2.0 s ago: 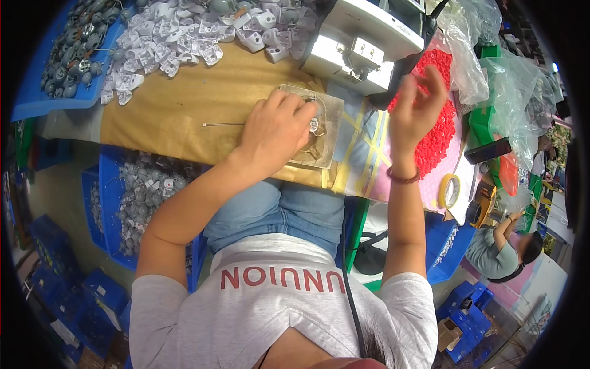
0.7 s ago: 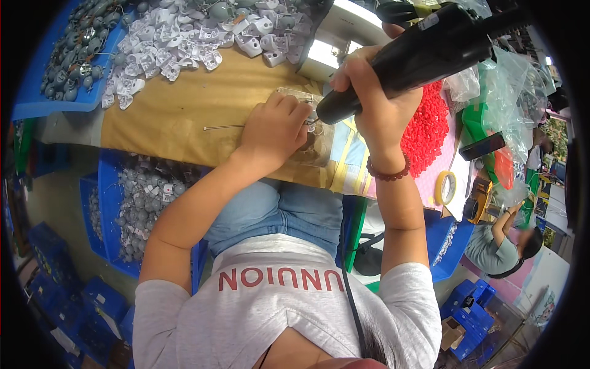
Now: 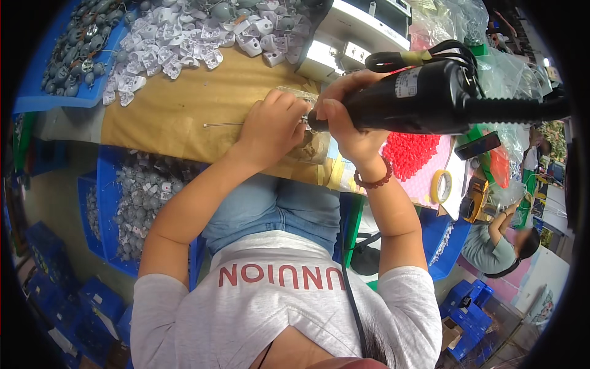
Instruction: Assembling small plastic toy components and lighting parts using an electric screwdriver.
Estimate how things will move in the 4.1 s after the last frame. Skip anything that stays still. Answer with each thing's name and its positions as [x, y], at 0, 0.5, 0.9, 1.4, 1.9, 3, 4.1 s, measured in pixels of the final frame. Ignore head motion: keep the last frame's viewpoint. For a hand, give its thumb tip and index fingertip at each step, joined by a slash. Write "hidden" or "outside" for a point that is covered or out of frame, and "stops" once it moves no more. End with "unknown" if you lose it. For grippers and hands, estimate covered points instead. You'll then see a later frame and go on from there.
black electric screwdriver: [404, 100] [421, 85] [397, 69] stops
gray ball and white housing assembly: [307, 120] [308, 116] [309, 114] [309, 117] [177, 156] hidden hidden
left hand: [298, 126]/[305, 110] [301, 126]/[304, 105] [299, 130]/[301, 111] [301, 129]/[304, 108] [175, 173]/[167, 152] [253, 64]/[260, 56] [301, 133]/[306, 111]
right hand: [316, 105]/[335, 93] [398, 69]/[404, 68] [355, 99]/[366, 84] [317, 84]/[316, 85] [400, 95]/[389, 93] [383, 117]/[387, 117] [323, 128]/[326, 121]

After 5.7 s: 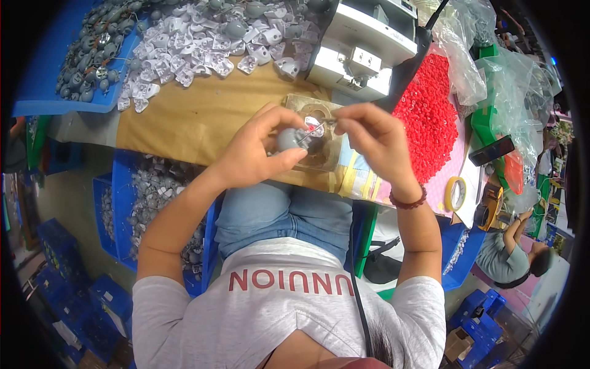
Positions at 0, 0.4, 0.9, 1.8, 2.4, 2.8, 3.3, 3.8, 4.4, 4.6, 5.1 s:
black electric screwdriver: [407, 71] [407, 71] [407, 71] [407, 71] [407, 71] [407, 71] [407, 71] [407, 71] [407, 71] [405, 76] [443, 33]
gray ball with wires: [290, 141] [286, 147] [291, 145] [363, 121] [321, 118] stops
left hand: [299, 158]/[300, 124] [298, 157]/[293, 136] [295, 150]/[299, 130] [297, 146]/[313, 130] [300, 144]/[307, 132] [304, 141]/[304, 134] [309, 135]/[320, 109] [308, 136]/[320, 112] [311, 133]/[315, 115] stops
right hand: [340, 125]/[331, 111] [323, 142]/[317, 131] [324, 147]/[317, 132] [355, 129]/[367, 113] [321, 128]/[325, 104] [320, 132]/[327, 112] [316, 130]/[323, 106] [317, 126]/[319, 107] [376, 98]/[395, 81] [393, 76]/[404, 71] [407, 22]/[424, 12]

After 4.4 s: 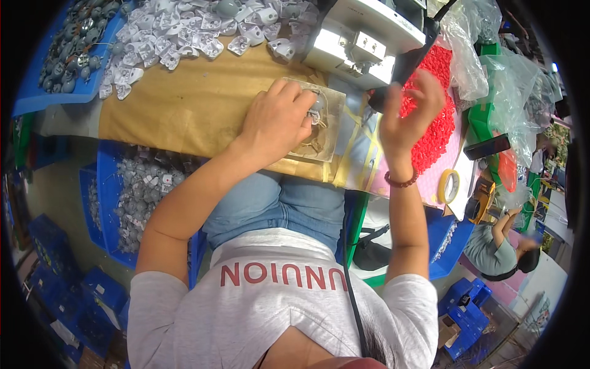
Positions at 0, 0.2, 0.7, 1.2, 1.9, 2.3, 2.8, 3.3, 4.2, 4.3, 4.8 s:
black electric screwdriver: [407, 65] [407, 65] [460, 27] [419, 54] [415, 84] [416, 74] [407, 61] stops
left hand: [304, 120]/[309, 101] [305, 120]/[310, 101] [305, 121]/[311, 100] [305, 121]/[308, 99] [305, 120]/[306, 103] [306, 120]/[308, 99] [305, 123]/[309, 103] [307, 123]/[312, 104] [106, 212]/[98, 205] [114, 177]/[106, 168] [279, 67]/[289, 49]
right hand: [376, 86]/[398, 70] [394, 64]/[405, 60] [422, 10]/[439, 2] [348, 53]/[362, 56] [326, 87]/[343, 77] [360, 68]/[372, 63] [385, 86]/[403, 74] [340, 70]/[331, 75] [402, 118]/[402, 110] [402, 120]/[400, 113] [399, 125]/[395, 115]

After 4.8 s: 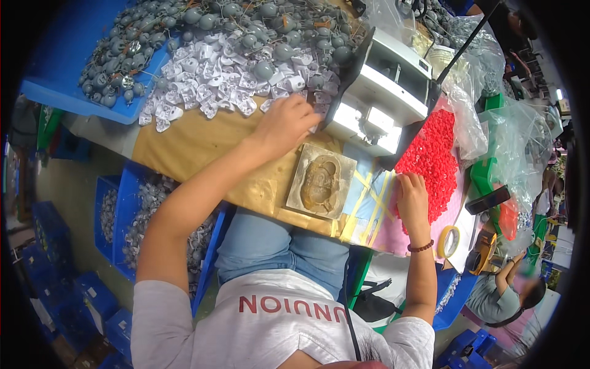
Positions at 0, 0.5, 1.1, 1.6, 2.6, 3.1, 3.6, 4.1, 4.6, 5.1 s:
small red plastic piece: hidden [387, 177] hidden hidden [323, 178] stops
gray ball with wires: hidden hidden hidden hidden hidden hidden hidden hidden [263, 119] [275, 170]
tangled bunch of wired gray balls: hidden hidden hidden hidden [279, 148] [285, 122] [297, 123] [258, 126] [252, 149] [278, 56]
left hand: [304, 131]/[314, 116] [309, 182]/[320, 172] [320, 160]/[330, 144] [274, 22]/[273, 15] [286, 124]/[275, 108] [270, 122]/[269, 105] [251, 67]/[250, 56] [260, 127]/[259, 88] [250, 140]/[254, 129] [279, 67]/[279, 48]
right hand: [404, 187]/[401, 178] [387, 184]/[389, 180] [334, 185]/[338, 180] [326, 191]/[323, 179] [300, 117]/[292, 104] [311, 111]/[301, 100] [302, 90]/[293, 83] [280, 119]/[275, 108] [277, 128]/[273, 119] [258, 204]/[255, 195]

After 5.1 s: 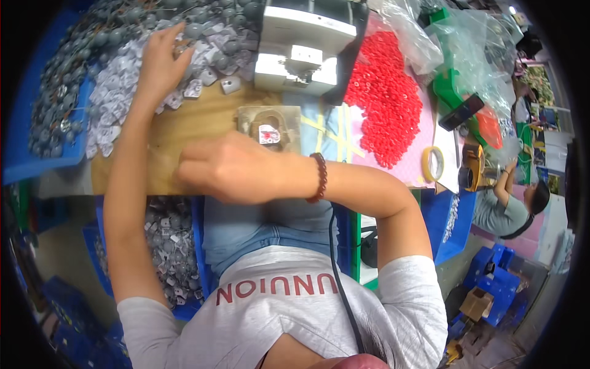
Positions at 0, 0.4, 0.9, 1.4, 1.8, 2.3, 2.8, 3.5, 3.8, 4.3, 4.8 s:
black electric screwdriver: [350, 54] [350, 54] [350, 54] [350, 54] [350, 54] [350, 54] [350, 54] [350, 54] [364, 55] [346, 11] [336, 55]
gray ball with wires: [211, 145] [237, 187] [257, 183] [274, 157] [289, 138] [306, 115] [282, 124] [276, 121] stops
tangled bunch of wired gray balls: [189, 39] [198, 100] stops
left hand: [189, 47]/[185, 30] [254, 196]/[265, 158] [263, 185]/[264, 163] [257, 164]/[260, 134] [259, 159]/[272, 135] [257, 155]/[271, 135] [258, 157]/[268, 140] [268, 143]/[270, 122] stops
right hand: [202, 183]/[194, 175] [281, 164]/[268, 150] [284, 148]/[268, 133] [281, 155]/[276, 144] [328, 133]/[321, 112] [305, 123]/[307, 112] [283, 136]/[277, 104] [341, 69]/[360, 50] [357, 49]/[371, 41] [311, 8]/[317, 16] [274, 79]/[281, 50]

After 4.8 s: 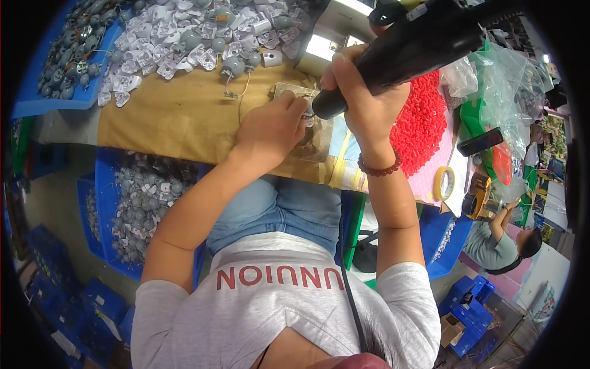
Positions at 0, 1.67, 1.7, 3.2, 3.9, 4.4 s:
black electric screwdriver: [402, 57] [407, 44] [405, 47] [409, 39] [403, 84] [419, 78]
right hand: [334, 61]/[349, 35] [366, 31]/[374, 9] [363, 34]/[371, 19] [372, 20]/[366, 20] [316, 96]/[333, 77] [383, 64]/[387, 55]

